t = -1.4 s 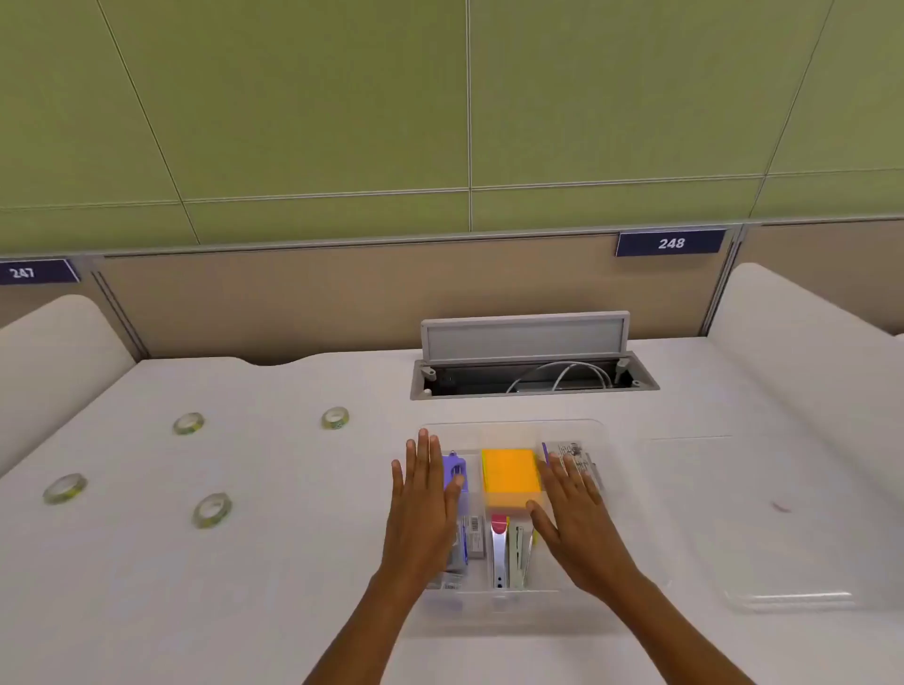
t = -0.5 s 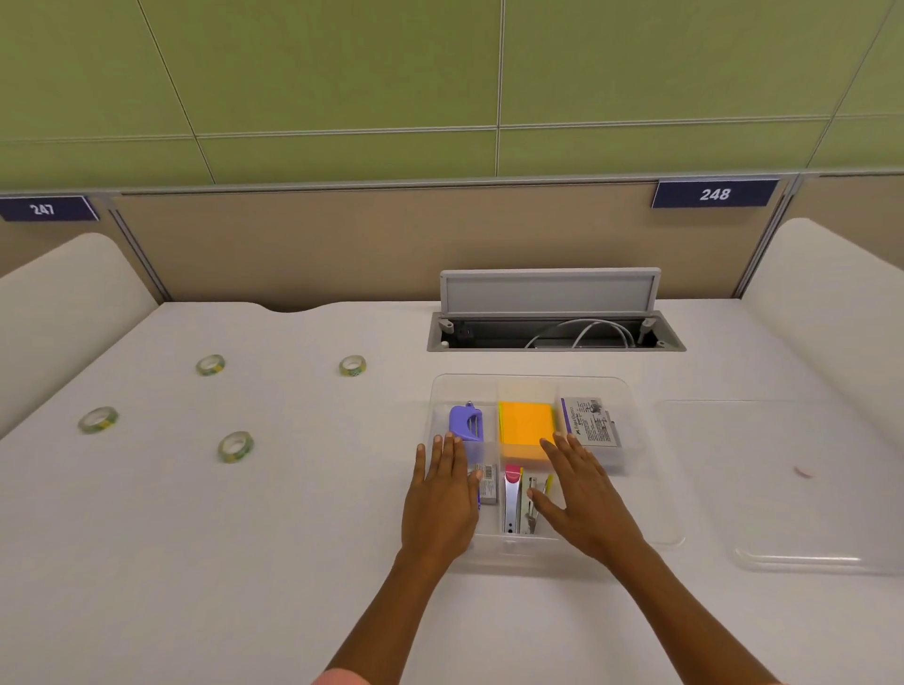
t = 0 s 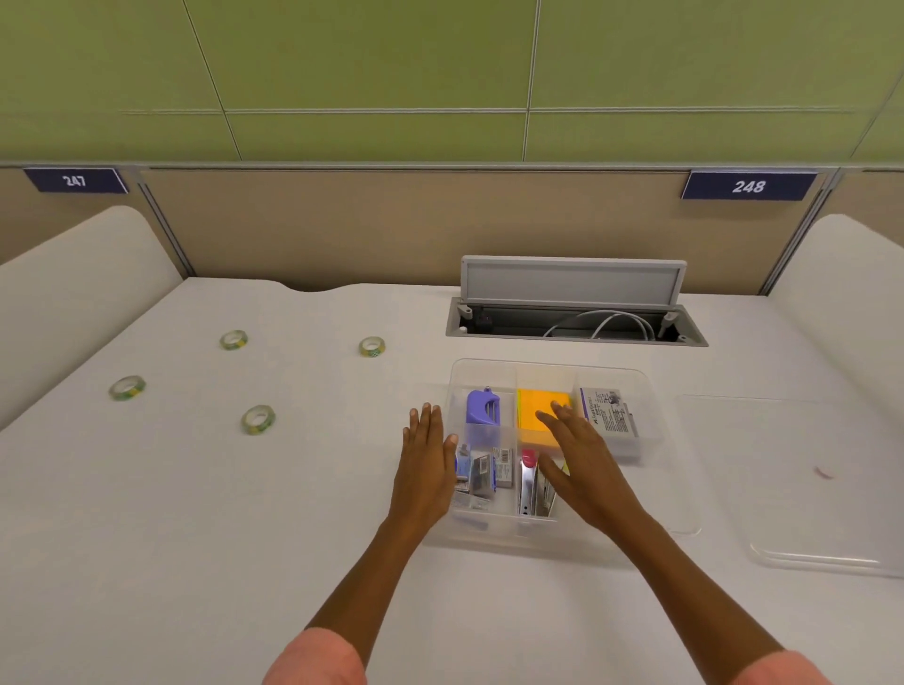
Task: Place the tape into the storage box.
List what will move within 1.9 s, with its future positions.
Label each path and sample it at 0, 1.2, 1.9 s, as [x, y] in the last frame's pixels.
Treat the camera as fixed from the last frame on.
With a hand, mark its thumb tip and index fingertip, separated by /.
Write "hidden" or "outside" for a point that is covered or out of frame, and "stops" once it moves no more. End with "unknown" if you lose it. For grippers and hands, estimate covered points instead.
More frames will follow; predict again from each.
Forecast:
left hand: [452, 435]/[431, 402] [372, 415]/[355, 400] [374, 416]/[359, 401]
right hand: [534, 451]/[538, 409] [383, 358]/[376, 342] [384, 371]/[391, 346]

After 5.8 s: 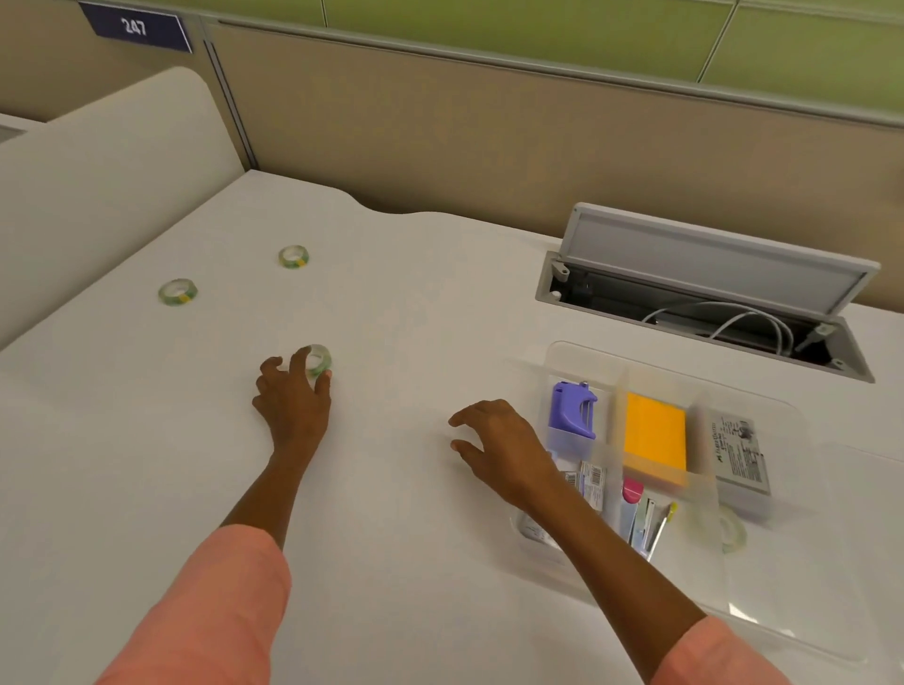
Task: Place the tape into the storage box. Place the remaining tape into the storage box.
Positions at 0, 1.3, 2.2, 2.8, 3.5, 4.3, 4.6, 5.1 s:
clear tape roll: [316, 362] [745, 542] [746, 594] [746, 591] hidden hidden hidden hidden
left hand: [323, 375]/[303, 359] [742, 566]/[746, 543] [738, 591]/[722, 560] [736, 585]/[754, 567] [554, 462]/[565, 445] [255, 324]/[246, 302] [232, 315]/[222, 297] [191, 304]/[172, 296]
right hand: [454, 436]/[452, 414] [803, 502]/[801, 486] [775, 527]/[791, 499] [777, 526]/[791, 497] [597, 453]/[592, 425] [325, 313]/[322, 280] [299, 284]/[297, 249] [294, 281]/[298, 256]

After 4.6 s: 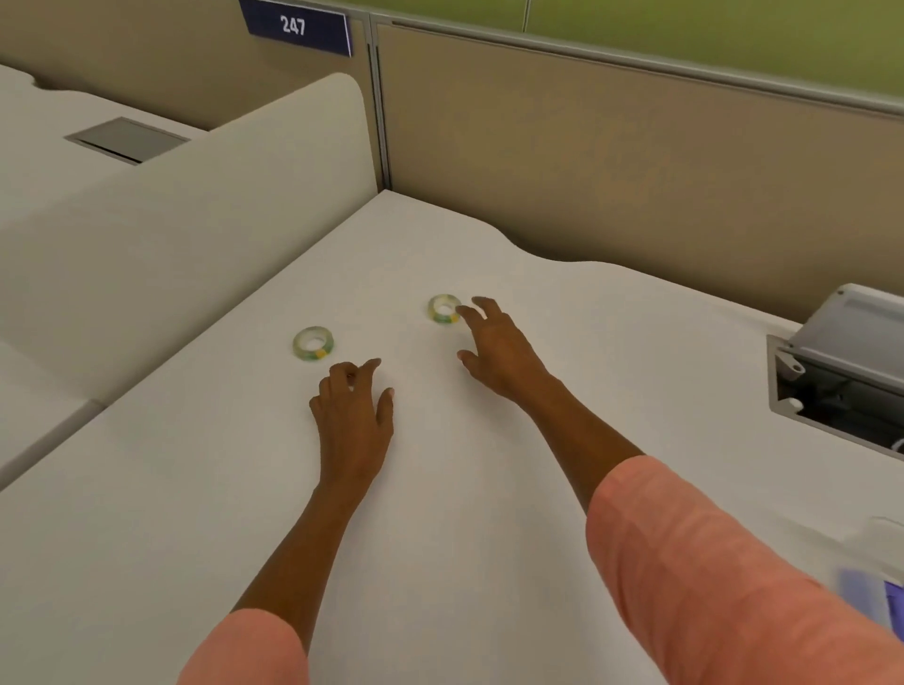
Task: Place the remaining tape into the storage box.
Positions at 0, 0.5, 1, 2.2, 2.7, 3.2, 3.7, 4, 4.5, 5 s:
clear tape roll: [445, 308] [446, 309] [475, 372] outside outside outside outside outside outside outside
clear tape roll: [314, 342] [314, 341] [377, 400] outside outside outside outside outside outside outside
left hand: [384, 389]/[373, 363] [334, 366]/[311, 352] [388, 414]/[379, 407] outside outside outside outside outside outside outside
right hand: [463, 353]/[463, 307] [452, 345]/[456, 313] [476, 390]/[487, 379] outside outside outside outside outside outside outside

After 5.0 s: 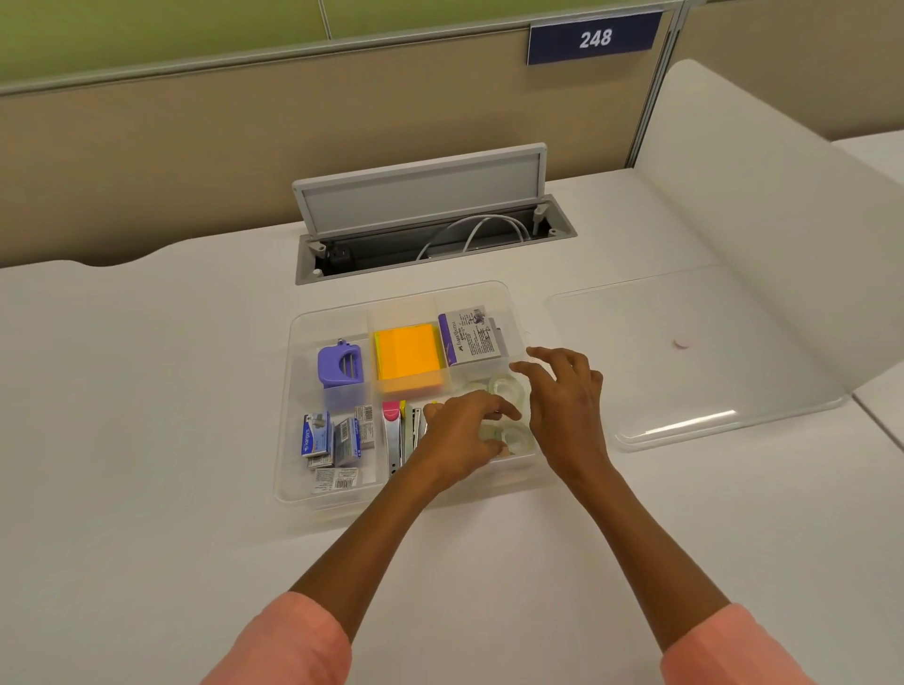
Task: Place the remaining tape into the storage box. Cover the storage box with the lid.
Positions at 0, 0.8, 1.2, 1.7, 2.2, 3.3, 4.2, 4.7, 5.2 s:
clear plastic lid with red dot: [684, 350] [684, 350] [684, 350] [684, 350] [684, 350] [685, 359] [529, 296] [460, 198] [396, 201]
left hand: [512, 444]/[515, 411] [484, 422]/[475, 421] [479, 412]/[479, 392] [478, 411]/[471, 394] [485, 433]/[478, 407] [475, 415]/[483, 394] [516, 325]/[530, 276] [306, 226]/[300, 200] [227, 273]/[215, 253]
right hand: [517, 408]/[517, 370] [510, 424]/[502, 434] [516, 414]/[484, 384] [511, 417]/[484, 401] [509, 421]/[504, 436] [615, 437]/[613, 442] [654, 324]/[632, 321] [573, 313]/[651, 220] [578, 290]/[622, 241]

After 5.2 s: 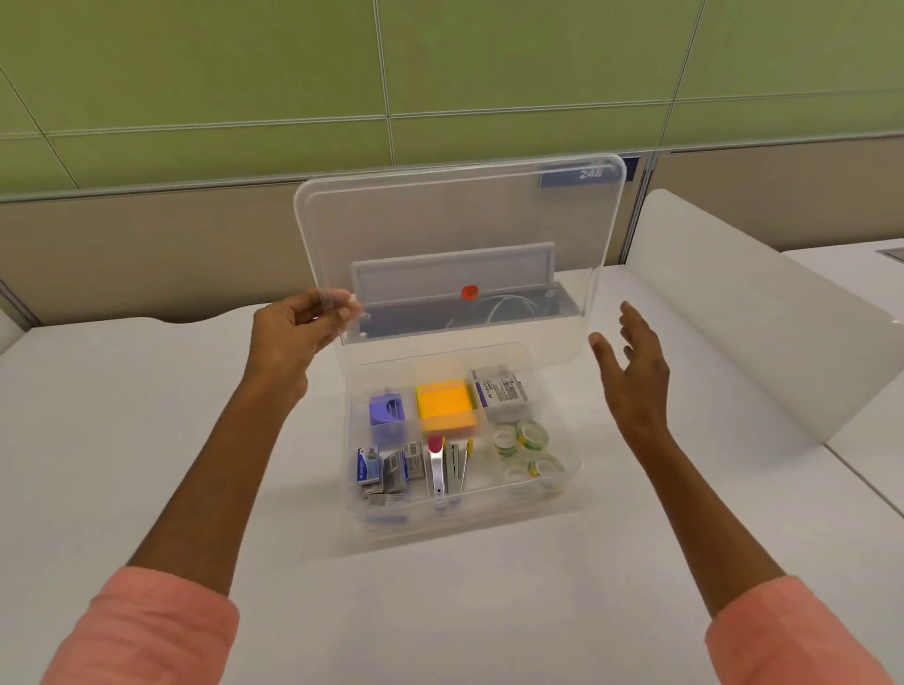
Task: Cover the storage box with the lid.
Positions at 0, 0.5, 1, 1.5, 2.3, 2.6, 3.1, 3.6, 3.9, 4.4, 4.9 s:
clear plastic lid with red dot: [463, 271] [465, 370] [458, 413] [446, 411] [451, 417] [451, 421] [447, 416] [449, 421] [451, 422] [452, 422] [454, 429]
left hand: [349, 312]/[348, 296] [368, 384]/[351, 373] [364, 411]/[351, 407] [348, 417]/[338, 417] [348, 461]/[348, 488] [348, 473]/[350, 496] [337, 487]/[344, 491] [343, 501]/[349, 508] [345, 498]/[339, 509] [339, 385]/[341, 404] [354, 362]/[354, 379]
right hand: [596, 338]/[625, 304] [590, 368]/[584, 363] [566, 400]/[565, 410] [549, 395]/[550, 403] [569, 439]/[572, 454] [571, 449]/[577, 472] [563, 461]/[562, 471] [569, 468]/[565, 478] [568, 470]/[573, 483] [542, 364]/[541, 385] [534, 345]/[529, 366]

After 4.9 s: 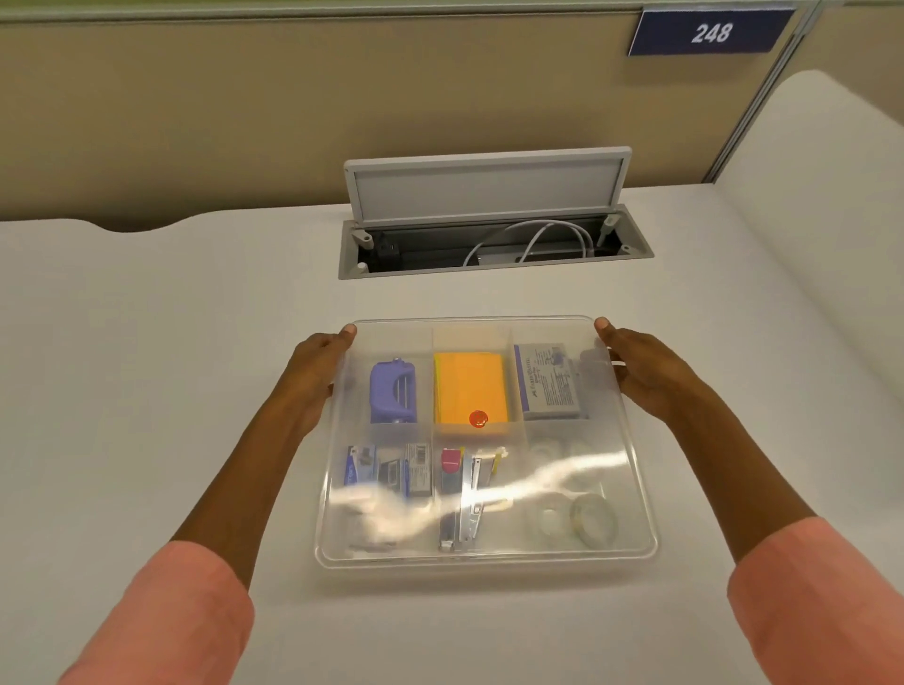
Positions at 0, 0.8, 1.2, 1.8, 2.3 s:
left hand: [346, 324]/[347, 340] [355, 325]/[361, 345] [343, 330]/[349, 354] [329, 417]/[342, 409] [327, 464]/[335, 453]
right hand: [600, 317]/[586, 342] [591, 321]/[576, 332] [597, 346]/[588, 352] [612, 411]/[603, 415] [624, 448]/[615, 450]

